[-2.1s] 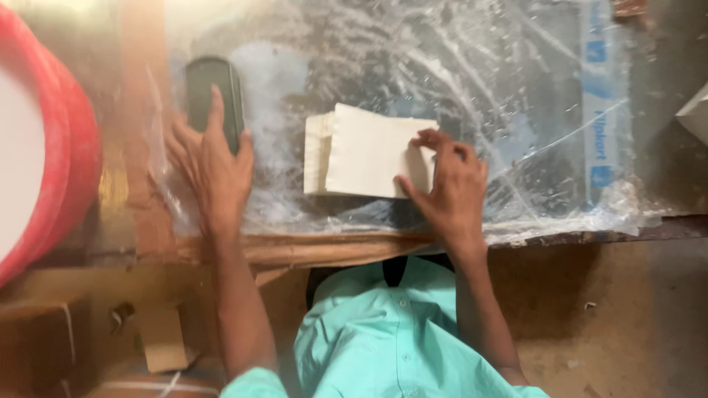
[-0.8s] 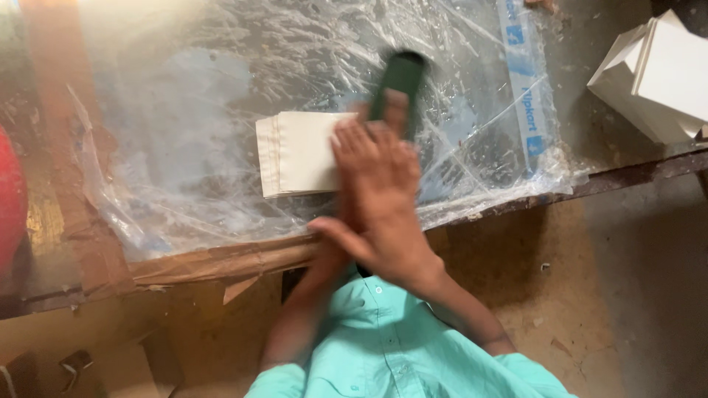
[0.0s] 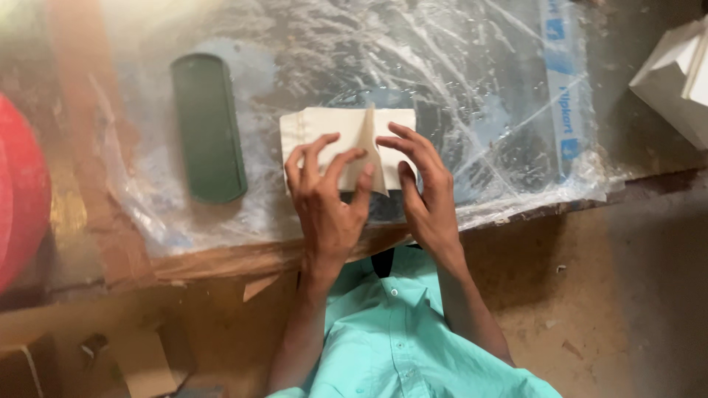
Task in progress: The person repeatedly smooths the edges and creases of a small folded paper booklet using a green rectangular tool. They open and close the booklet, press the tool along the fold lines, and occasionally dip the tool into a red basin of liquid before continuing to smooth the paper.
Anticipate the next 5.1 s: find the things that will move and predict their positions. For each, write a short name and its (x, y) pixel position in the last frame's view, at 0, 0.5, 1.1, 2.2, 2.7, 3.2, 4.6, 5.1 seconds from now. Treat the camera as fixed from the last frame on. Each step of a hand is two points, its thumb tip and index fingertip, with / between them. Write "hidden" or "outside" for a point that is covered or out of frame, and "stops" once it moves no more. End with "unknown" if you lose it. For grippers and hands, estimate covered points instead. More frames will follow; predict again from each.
creased white paper sheet: (365, 150) (335, 148) (350, 166) (408, 201) (408, 203) (408, 200) (359, 141) (347, 142)
left hand: (368, 168)/(358, 157) (239, 195)/(238, 182) (251, 194)/(252, 179) (373, 181)/(374, 173) (371, 184)/(377, 183) (373, 181)/(381, 184) (373, 173)/(371, 160) (370, 171)/(366, 161)
right hand: (402, 173)/(380, 142) (359, 149)/(376, 116) (356, 165)/(366, 161) (412, 171)/(408, 159) (412, 173)/(408, 162) (412, 166)/(405, 158) (380, 180)/(386, 152) (381, 177)/(379, 154)

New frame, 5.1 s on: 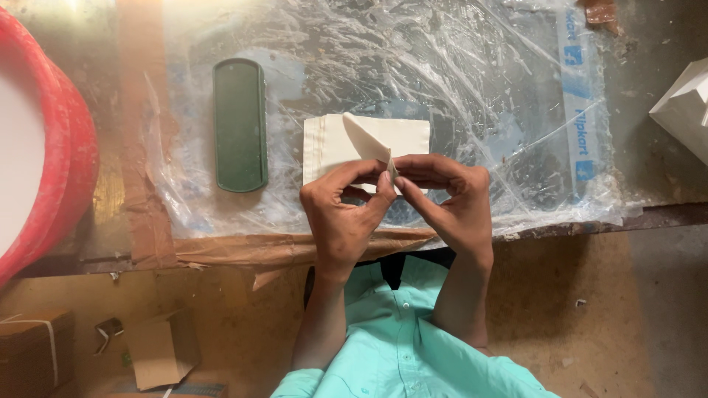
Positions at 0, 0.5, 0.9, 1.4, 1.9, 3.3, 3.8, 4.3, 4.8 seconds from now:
green rectangular tool: (240, 125) (240, 125) (240, 125) (240, 125) (240, 125) (358, 158) (423, 148) (262, 125) (255, 134)
creased white paper sheet: (371, 144) (390, 151) (367, 186) (268, 128) hidden hidden hidden hidden hidden
creased white paper sheet: hidden hidden (419, 160) (468, 145) (472, 117) (387, 163) (390, 144) stops
left hand: (389, 173)/(386, 165) (376, 172)/(373, 167) (337, 163)/(309, 150) (253, 149)/(264, 152) (399, 105)/(339, 40) (367, 192)/(383, 139) (438, 184)/(424, 133) (290, 155)/(267, 122) (371, 195)/(367, 183)
right hand: (399, 182)/(399, 161) (388, 174)/(392, 136) (414, 169)/(406, 167) (481, 156)/(478, 147) (484, 139)/(482, 131) (410, 191)/(429, 165) (310, 237)/(346, 207) (412, 205)/(445, 167) (409, 205)/(436, 170)

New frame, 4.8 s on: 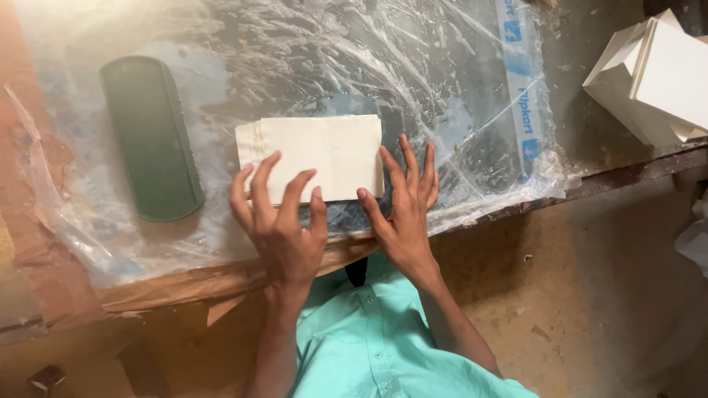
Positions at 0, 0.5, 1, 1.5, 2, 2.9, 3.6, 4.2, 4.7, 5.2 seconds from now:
green rectangular tool: (152, 138) (152, 138) (152, 138) (152, 138) (152, 138) (180, 133) (332, 141) (196, 121) (120, 160) (120, 160)
creased white paper sheet: (323, 158) (323, 158) (318, 164) (253, 181) (267, 173) hidden hidden hidden hidden hidden
left hand: (316, 192)/(310, 178) (305, 196)/(298, 176) (293, 201)/(284, 183) (247, 216)/(251, 191) (183, 226)/(187, 198) (232, 164)/(184, 113) (320, 190)/(296, 145) (246, 171)/(207, 125) (346, 213)/(342, 198) (378, 211)/(362, 190)
right hand: (359, 194)/(383, 151) (372, 178)/(378, 147) (368, 187)/(384, 155) (331, 186)/(302, 167) (300, 158)/(318, 139) (348, 190)/(359, 148) (253, 278)/(250, 200) (354, 224)/(387, 166) (363, 229)/(377, 186) (379, 222)/(389, 183)

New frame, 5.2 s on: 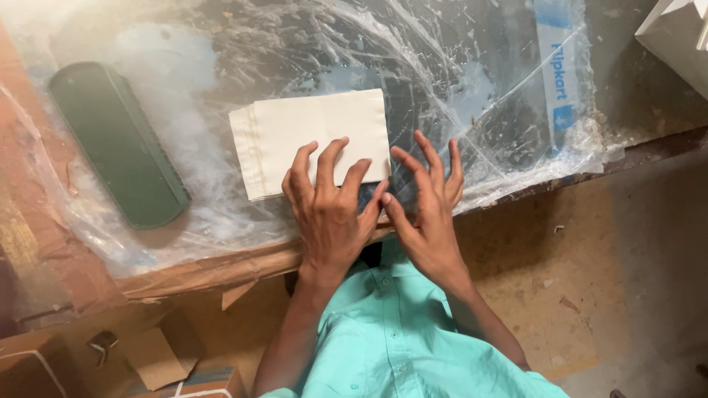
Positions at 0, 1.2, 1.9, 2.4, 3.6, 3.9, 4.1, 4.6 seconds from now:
green rectangular tool: (120, 145) (120, 145) (120, 145) (120, 145) (120, 145) (120, 145) (120, 145) (161, 118)
creased white paper sheet: (323, 137) (307, 129) (296, 133) (310, 138) (393, 122) outside stops
left hand: (384, 185)/(366, 163) (363, 150)/(354, 152) (226, 204)/(202, 191) (219, 242)/(192, 241) (206, 212)/(189, 197) (195, 206)/(173, 185) (173, 155)/(63, 136) (209, 141)/(171, 82)
right hand: (385, 197)/(395, 155) (384, 185)/(386, 145) (306, 163)/(286, 144) (338, 131)/(352, 87) (342, 50)/(339, 18) (293, 89)/(276, 35) (334, 147)/(338, 90) (337, 148)/(340, 91)

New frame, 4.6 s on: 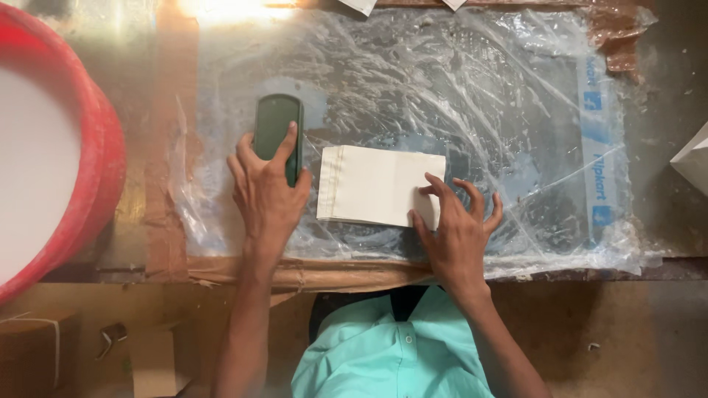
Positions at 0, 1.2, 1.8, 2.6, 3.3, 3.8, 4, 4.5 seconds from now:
green rectangular tool: (278, 149) (467, 166) (249, 148) stops
left hand: (302, 174)/(294, 126) (476, 202)/(471, 144) (368, 213)/(364, 191) (421, 208)/(417, 207) (429, 210)/(421, 194) (361, 218)/(356, 203) (369, 211)/(366, 195) (376, 217)/(377, 201)
right hand: (409, 204)/(425, 161) (358, 257)/(404, 187) (405, 241)/(446, 192) (437, 241)/(464, 205) (439, 241)/(454, 208) (415, 244)/(436, 209) (414, 231)/(439, 200) (416, 219)/(440, 193)

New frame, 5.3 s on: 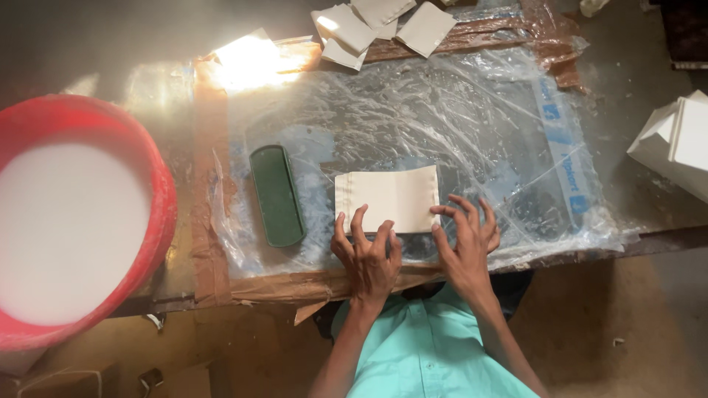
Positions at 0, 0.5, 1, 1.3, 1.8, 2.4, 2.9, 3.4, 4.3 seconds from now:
green rectangular tool: (278, 196) (278, 196) (278, 196) (278, 196) (278, 196) (278, 196) (278, 196) (278, 196) (359, 178)
creased white paper sheet: (394, 200) (404, 193) (404, 193) (402, 195) (367, 188) (402, 186) (410, 201) hidden hidden
left hand: (393, 237)/(390, 226) (391, 229)/(393, 214) (394, 231)/(394, 218) (390, 231)/(390, 219) (344, 255)/(319, 247) (355, 246)/(335, 234) (380, 236)/(358, 210) (360, 227)/(334, 204) (374, 207)/(369, 166)
right hand: (432, 226)/(433, 209) (438, 204)/(460, 179) (428, 220)/(454, 192) (427, 225)/(447, 192) (379, 202)/(364, 189) (426, 184)/(427, 166) (412, 212)/(425, 191) (404, 173)/(405, 147) (386, 259)/(413, 186)

